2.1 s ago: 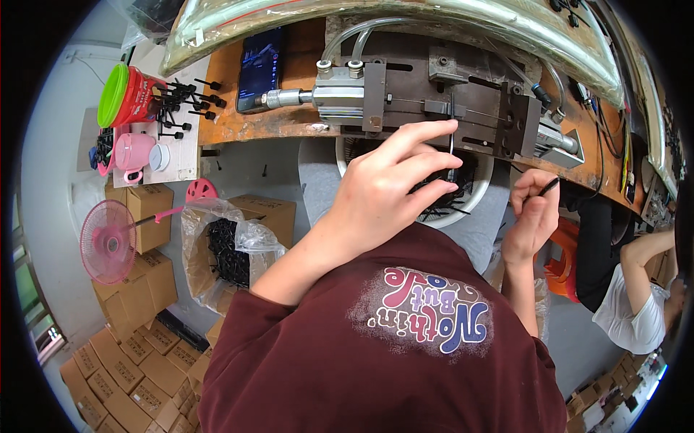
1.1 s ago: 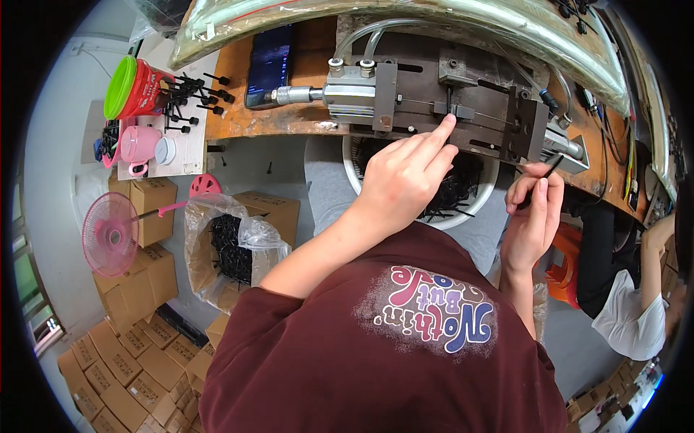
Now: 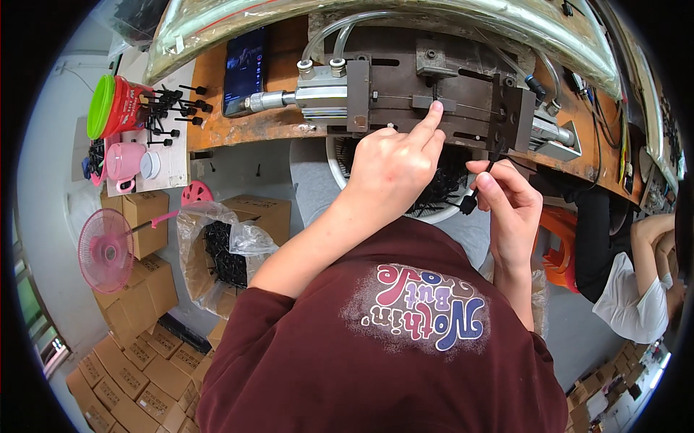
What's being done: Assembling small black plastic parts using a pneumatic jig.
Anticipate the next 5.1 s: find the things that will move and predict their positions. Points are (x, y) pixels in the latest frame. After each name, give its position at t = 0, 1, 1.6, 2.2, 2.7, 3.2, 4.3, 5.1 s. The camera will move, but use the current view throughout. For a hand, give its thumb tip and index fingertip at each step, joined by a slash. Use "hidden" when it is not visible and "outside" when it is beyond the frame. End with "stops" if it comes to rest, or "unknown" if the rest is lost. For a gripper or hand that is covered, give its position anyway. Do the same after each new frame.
black plastic applicator wand: (479, 185) (464, 177) (467, 186) (477, 191) (478, 193) (469, 200) (372, 158) hidden
left hand: (428, 154)/(431, 140) (442, 224)/(460, 205) (438, 227)/(459, 212) (442, 242)/(456, 224) (442, 241)/(454, 225) (442, 244)/(451, 223) (375, 200)/(369, 185) (171, 174)/(159, 173)
right hand: (481, 178)/(475, 169) (455, 174)/(461, 183) (492, 149)/(470, 154) (515, 151)/(482, 152) (511, 153)/(479, 154) (505, 160)/(474, 160) (479, 73)/(464, 59) unknown

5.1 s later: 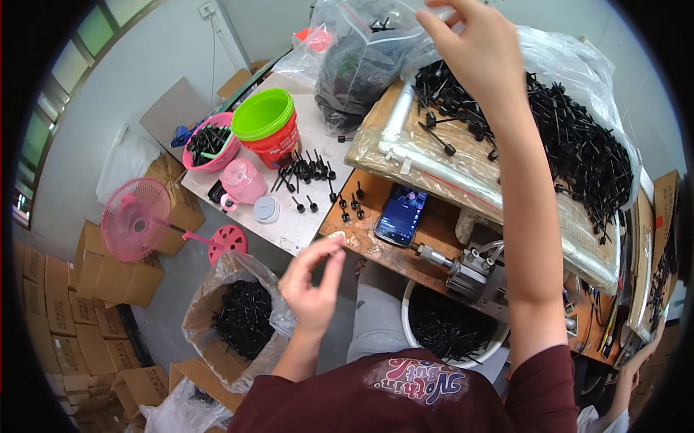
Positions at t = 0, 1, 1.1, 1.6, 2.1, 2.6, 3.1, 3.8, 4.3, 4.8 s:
black plastic applicator wand: hidden hidden hidden hidden hidden hidden hidden (534, 184) (550, 197) (583, 201)
left hand: (337, 253)/(332, 246) (307, 210)/(297, 206) (306, 216)/(289, 208) (356, 277)/(349, 258) (421, 324)/(433, 314) (435, 340)/(452, 331) (452, 347)/(470, 342) (454, 345)/(472, 338) (464, 360)/(486, 348) (478, 345)/(495, 338)
right hand: (428, 24)/(434, 14) (470, 323)/(468, 316) (474, 324)/(473, 316) (454, 351)/(454, 345) (529, 233)/(534, 218) (483, 163)/(488, 154) (521, 183)/(531, 174) (539, 200)/(545, 191) (558, 216)/(562, 205) (582, 204)/(590, 201)

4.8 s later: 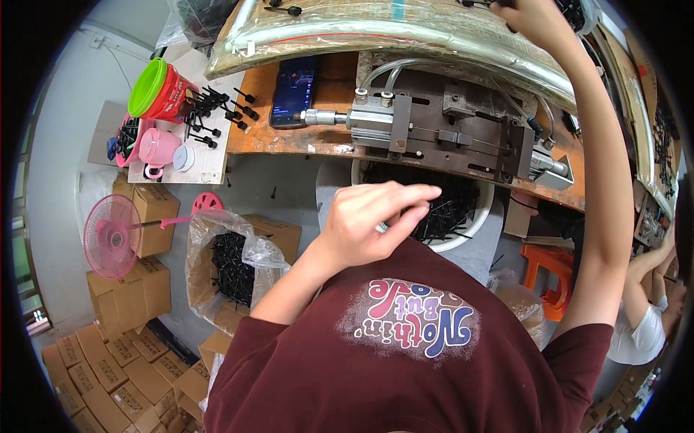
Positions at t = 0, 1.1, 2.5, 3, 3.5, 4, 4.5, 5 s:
black plastic applicator wand: (501, 4) (458, 135) (458, 133) hidden hidden hidden hidden hidden
black plastic applicator wand: hidden (508, 187) (492, 188) (477, 171) (453, 140) (459, 134) (457, 134) (430, 180)
black plastic applicator wand: hidden (524, 209) (517, 216) (503, 205) (517, 191) (510, 204) (489, 182) (463, 157)
left hand: (414, 204)/(431, 188) (448, 185)/(454, 170) (449, 184)/(453, 168) (473, 222)/(482, 195) (451, 190)/(453, 174) (451, 181)/(453, 168) (451, 181)/(452, 169) (430, 229)/(434, 208)
right hand: (501, 7)/(511, 3) (488, 196)/(485, 187) (487, 197)/(479, 191) (474, 191)/(467, 189) (527, 195)/(500, 169) (500, 228)/(509, 182) (468, 213)/(486, 196) (454, 190)/(464, 179)

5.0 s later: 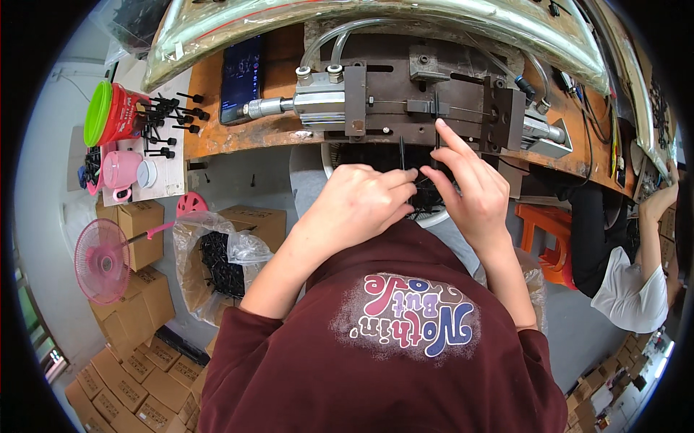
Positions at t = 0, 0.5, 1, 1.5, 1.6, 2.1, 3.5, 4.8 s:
black plastic applicator wand: (437, 130) (428, 103) (425, 120) hidden hidden hidden hidden hidden
left hand: (409, 214)/(411, 190) (416, 244)/(411, 211) (387, 230)/(379, 206) (369, 226)/(360, 213) (352, 223)/(344, 211) (339, 218)/(343, 209) (323, 219)/(327, 205) (352, 227)/(357, 218)
right hand: (431, 168)/(441, 155) (423, 155)/(428, 142) (423, 255)/(424, 238) (399, 430)/(409, 412) (350, 402)/(356, 388) (278, 348)/(274, 339) outside outside

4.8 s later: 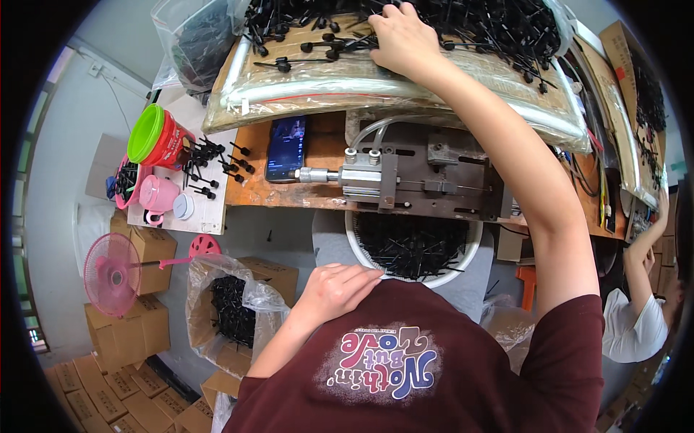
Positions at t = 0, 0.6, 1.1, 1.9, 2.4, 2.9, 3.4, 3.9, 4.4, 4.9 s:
black plastic applicator wand: hidden hidden (482, 37) (449, 192) (440, 179) hidden hidden hidden hidden hidden
black plastic applicator wand: hidden hidden hidden hidden (440, 72) (461, 172) (454, 215) (460, 248) (459, 255) (464, 257)
left hand: (373, 281)/(378, 274) (397, 277)/(405, 267) (407, 273)/(418, 259) (436, 61)/(436, 59) (455, 72)/(450, 62) (449, 206)/(460, 183) (430, 262)/(442, 245) (433, 292)/(445, 271) (438, 295)/(450, 274) (438, 300)/(451, 279)
right hand: (372, 49)/(376, 25) (457, 65)/(459, 48) (486, 42)/(488, 32) (451, 235)/(450, 220) (444, 231)/(440, 215) (444, 229)/(441, 214) (454, 236)/(454, 225) (485, 215)/(462, 207) (483, 216)/(472, 218) (493, 210)/(477, 216)

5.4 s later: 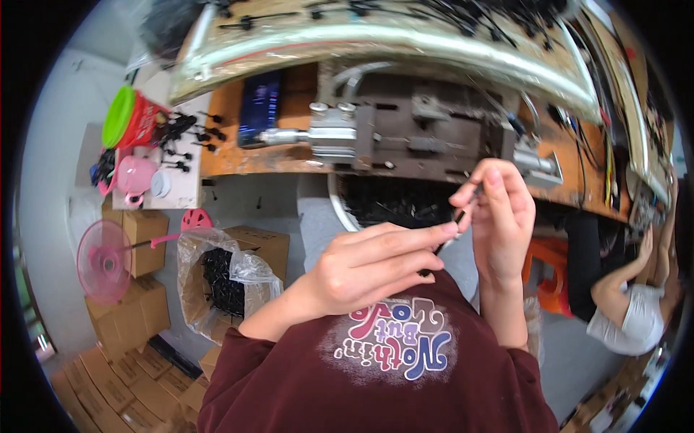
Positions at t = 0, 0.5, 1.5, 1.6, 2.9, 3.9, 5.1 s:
black plastic applicator wand: (450, 231) (284, 185) (181, 163) (182, 163) (199, 156) (175, 185) (150, 192)
left hand: (419, 276)/(432, 257) (285, 238)/(258, 220) (188, 167)/(184, 167) (187, 169)/(183, 168) (206, 178)/(202, 169) (176, 183)/(171, 182) (291, 188)/(284, 167)
right hand: (491, 170)/(471, 172) outside (424, 150)/(415, 139) (426, 154)/(418, 143) (423, 199)/(417, 183) unknown

